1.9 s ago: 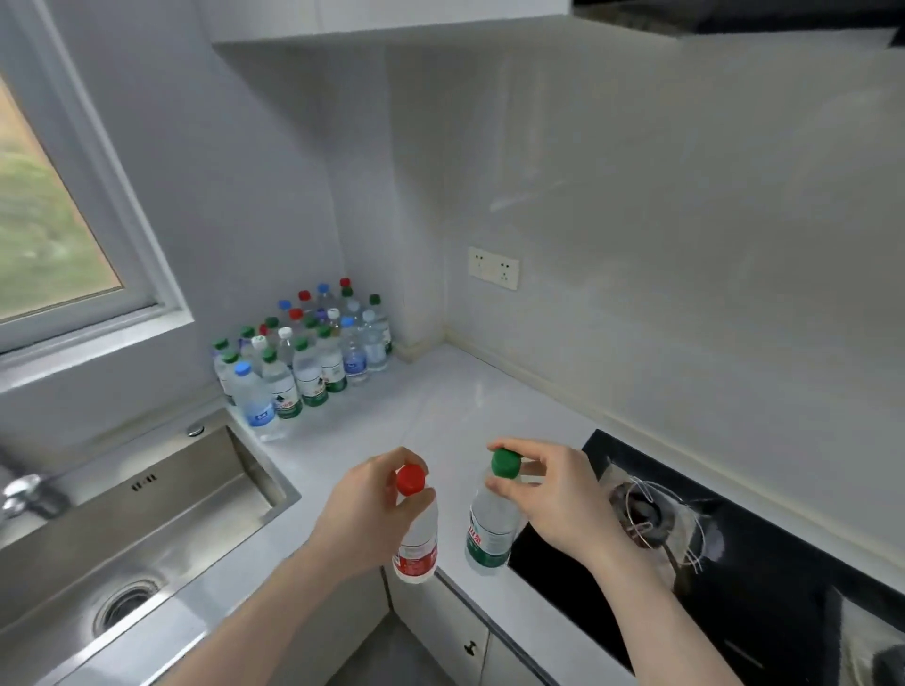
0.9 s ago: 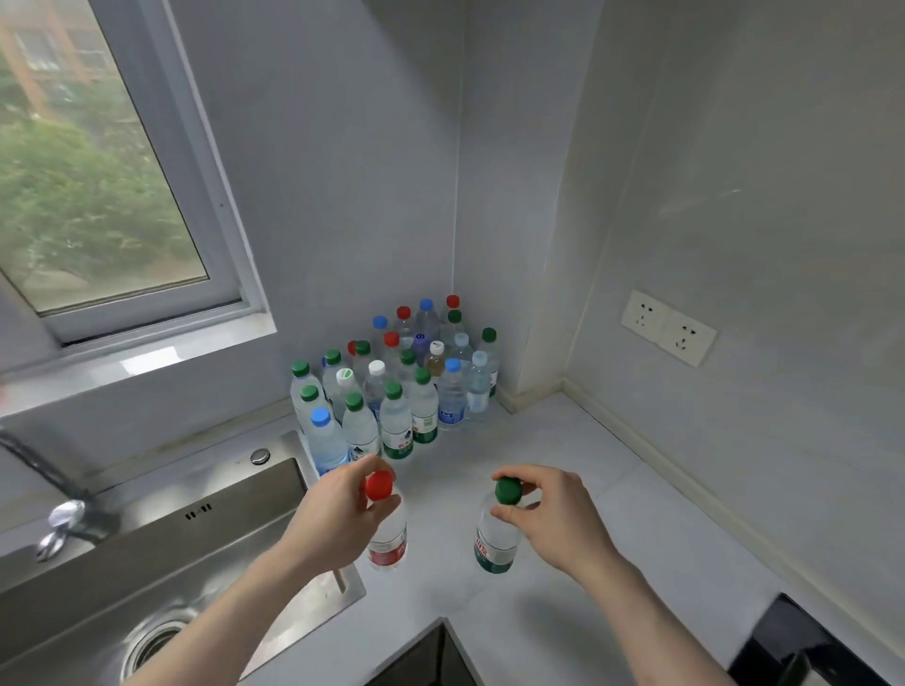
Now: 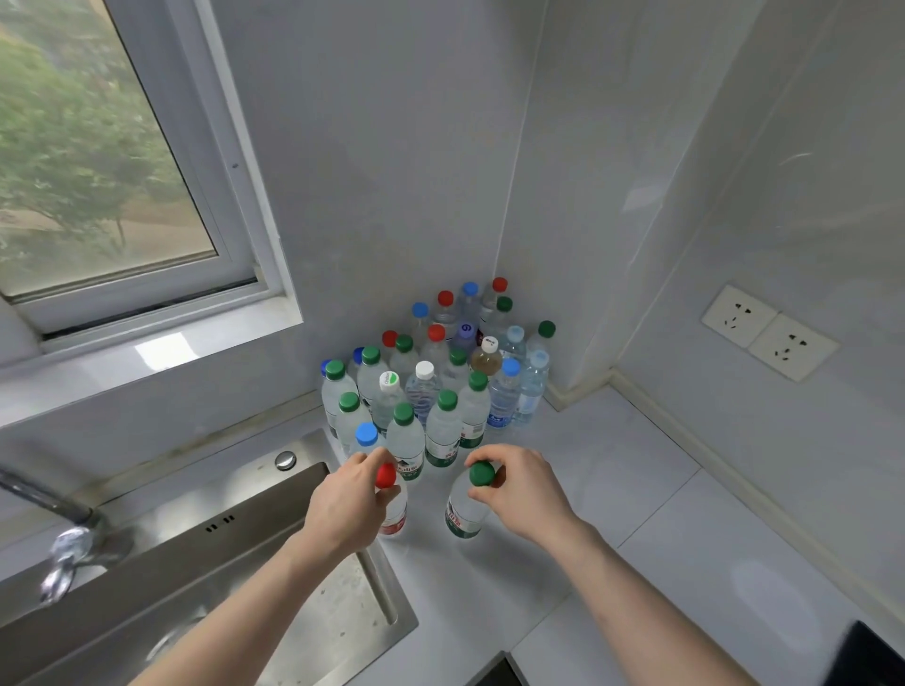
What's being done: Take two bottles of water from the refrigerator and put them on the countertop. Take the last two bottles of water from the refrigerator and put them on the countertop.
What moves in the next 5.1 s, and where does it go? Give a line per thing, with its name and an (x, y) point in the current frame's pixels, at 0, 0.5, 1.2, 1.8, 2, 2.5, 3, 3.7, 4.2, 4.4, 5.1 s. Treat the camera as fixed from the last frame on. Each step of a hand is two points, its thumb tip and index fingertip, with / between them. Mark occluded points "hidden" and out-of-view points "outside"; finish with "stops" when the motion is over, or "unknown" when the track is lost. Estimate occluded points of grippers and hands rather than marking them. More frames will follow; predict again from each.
green-capped water bottle with green label: (468, 504) (436, 489) (423, 477) (423, 477) (423, 477) hidden hidden hidden hidden hidden hidden
left hand: (402, 478)/(392, 461) (400, 466)/(385, 456) (387, 466)/(382, 448) (600, 588)/(611, 549) outside unknown
right hand: (470, 490)/(466, 463) (434, 474)/(432, 448) (444, 473)/(441, 436) outside/(741, 640) outside unknown

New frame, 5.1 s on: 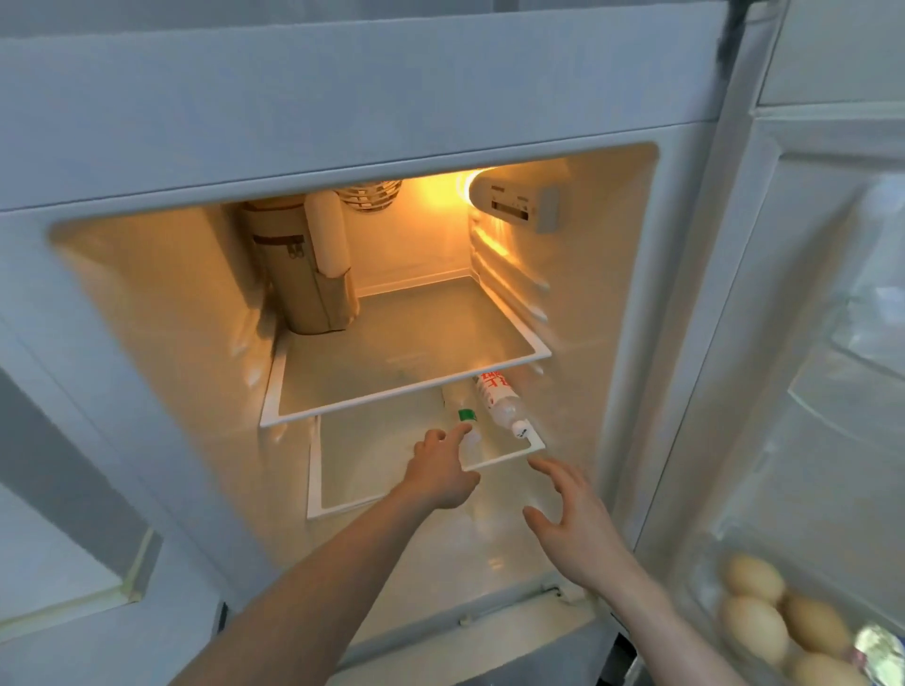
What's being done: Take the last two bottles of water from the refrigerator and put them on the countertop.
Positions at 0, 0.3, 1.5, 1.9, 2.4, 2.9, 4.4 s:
clear white-capped bottle with green neck band: (461, 410) (461, 410) (400, 439) (393, 445) (372, 491) outside hidden
white-capped bottle with white, red and black label: (501, 400) (501, 400) (492, 403) (485, 413) (434, 447) (340, 650) hidden
left hand: (479, 471)/(467, 422) (488, 455)/(479, 416) (411, 511)/(422, 475) (402, 518)/(414, 481) (352, 509)/(349, 483) (221, 667)/(204, 651) unknown
right hand: (525, 506)/(528, 457) (521, 474)/(522, 433) (495, 472)/(487, 430) (474, 475)/(477, 448) (442, 449)/(433, 447) (313, 604)/(309, 599) unknown

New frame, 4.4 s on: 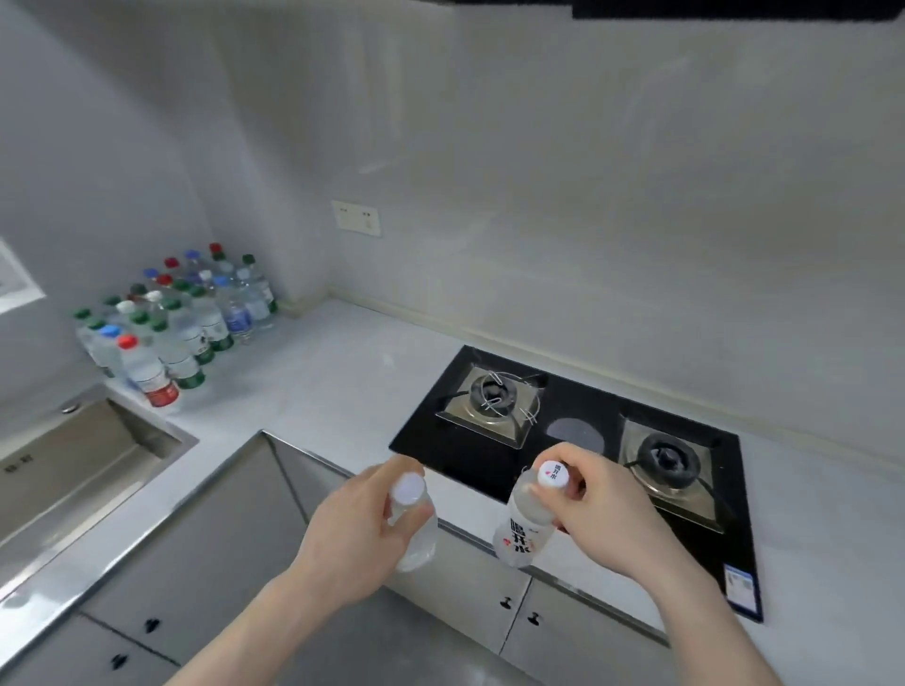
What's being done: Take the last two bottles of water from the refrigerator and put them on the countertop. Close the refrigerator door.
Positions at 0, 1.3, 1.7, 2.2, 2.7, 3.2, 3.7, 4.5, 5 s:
clear white-capped bottle with green neck band: (413, 529) (232, 392) (230, 367) (223, 368) (226, 366) (227, 366) (228, 364) (208, 361) (208, 361)
white-capped bottle with white, red and black label: (529, 516) (300, 326) (282, 313) (254, 310) (242, 318) (222, 321) (215, 322) stops
left hand: (429, 499)/(421, 483) (219, 316)/(209, 308) (209, 302)/(200, 295) (200, 313)/(193, 304) (193, 314)/(187, 310) (190, 316)/(183, 314) (189, 317)/(182, 314) (197, 305)/(202, 293) (282, 336)/(297, 315)
right hand: (536, 482)/(539, 479) (287, 303)/(288, 298) (271, 293)/(269, 289) (247, 292)/(246, 288) (234, 298)/(233, 296) (215, 301)/(209, 300) (208, 301)/(201, 295) (240, 303)/(238, 286) (330, 349)/(343, 320)

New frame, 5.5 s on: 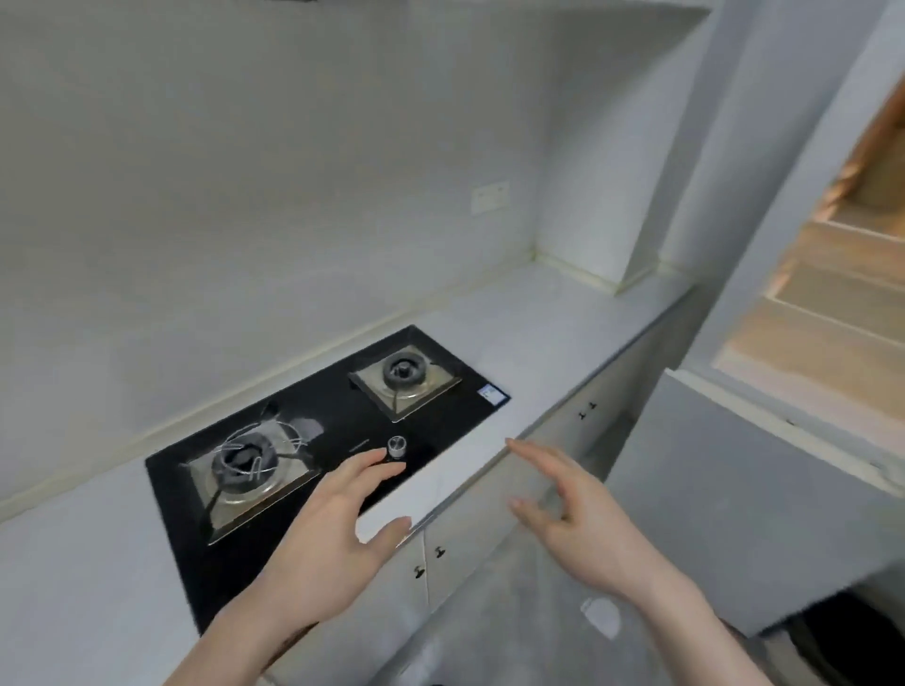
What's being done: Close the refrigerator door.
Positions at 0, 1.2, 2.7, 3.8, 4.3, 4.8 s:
left hand: (406, 515)/(404, 460) outside outside (788, 285)/(797, 271) (751, 232)/(764, 220) (752, 214)/(764, 206)
right hand: (512, 495)/(505, 438) outside outside outside outside (881, 285)/outside

